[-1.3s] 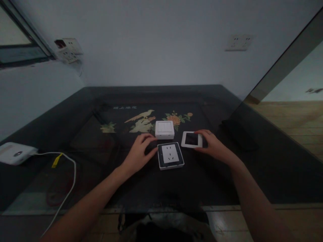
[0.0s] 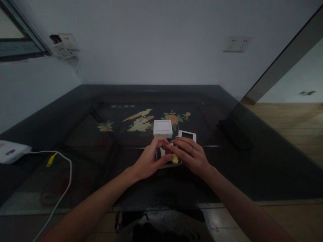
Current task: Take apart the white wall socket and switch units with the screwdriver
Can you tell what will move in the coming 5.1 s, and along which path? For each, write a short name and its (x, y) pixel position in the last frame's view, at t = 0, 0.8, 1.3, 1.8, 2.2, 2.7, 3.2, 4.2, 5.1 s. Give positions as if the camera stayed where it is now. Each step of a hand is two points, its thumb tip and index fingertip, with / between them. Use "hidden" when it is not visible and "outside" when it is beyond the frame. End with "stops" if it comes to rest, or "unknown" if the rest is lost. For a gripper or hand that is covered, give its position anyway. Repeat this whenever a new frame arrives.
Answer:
yellow and black screwdriver: (172, 155) (195, 129) (185, 132) (180, 132) (181, 131) (177, 130) (181, 131) (177, 131) (178, 127)
left hand: (170, 154)/(168, 145) (164, 146)/(170, 143) stops
right hand: (178, 151)/(169, 146) (191, 129)/(200, 117) (182, 135)/(185, 121) (177, 129)/(177, 124) (180, 126)/(177, 118) (175, 126)/(169, 117) (183, 125)/(174, 122) (177, 124)/(167, 121) (179, 121)/(172, 115)

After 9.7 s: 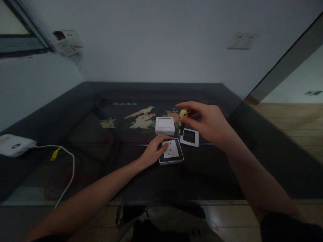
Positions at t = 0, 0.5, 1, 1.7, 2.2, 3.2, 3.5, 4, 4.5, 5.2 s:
right hand: (181, 119)/(175, 109) (180, 120)/(176, 114) (182, 120)/(174, 112) (178, 119)/(175, 113) (182, 118)/(178, 114) (183, 121)/(174, 113) (180, 120)/(176, 116) (181, 119)/(176, 116) (181, 121)/(177, 118) (183, 122)/(175, 114)

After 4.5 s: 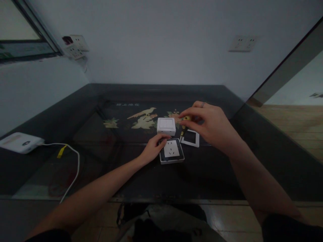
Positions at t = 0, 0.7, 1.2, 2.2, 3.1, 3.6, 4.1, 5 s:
yellow and black screwdriver: (184, 127) (184, 127) (182, 126) (180, 116) (163, 123) (163, 124) (162, 124) (164, 130)
left hand: (167, 140)/(170, 139) (167, 140)/(171, 139) (167, 141)/(171, 139) (185, 117)/(188, 105) (168, 122)/(168, 118) (167, 122)/(168, 119) (166, 121)/(167, 117) (171, 130)/(172, 125)
right hand: (182, 121)/(178, 118) (184, 122)/(176, 114) (181, 123)/(175, 116) (179, 120)/(181, 83) (173, 163)/(165, 142) stops

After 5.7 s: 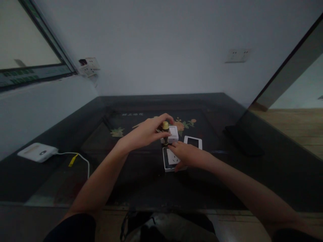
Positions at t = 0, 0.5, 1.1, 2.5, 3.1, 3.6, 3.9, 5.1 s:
left hand: (170, 134)/(173, 125) (166, 136)/(169, 128) (171, 136)/(172, 130) (168, 132)/(176, 123) (166, 134)/(176, 123) (164, 135)/(175, 124) (171, 135)/(171, 129) (162, 135)/(175, 122)

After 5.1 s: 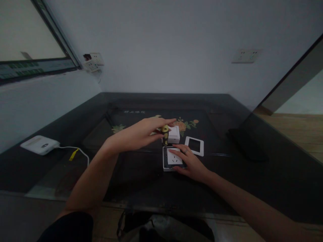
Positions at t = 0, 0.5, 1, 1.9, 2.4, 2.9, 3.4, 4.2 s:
left hand: (163, 135)/(177, 122) (168, 133)/(178, 123) (167, 137)/(181, 129) (175, 133)/(171, 129) (174, 137)/(176, 131) (174, 138)/(176, 131) (171, 135)/(174, 129) (167, 135)/(174, 126)

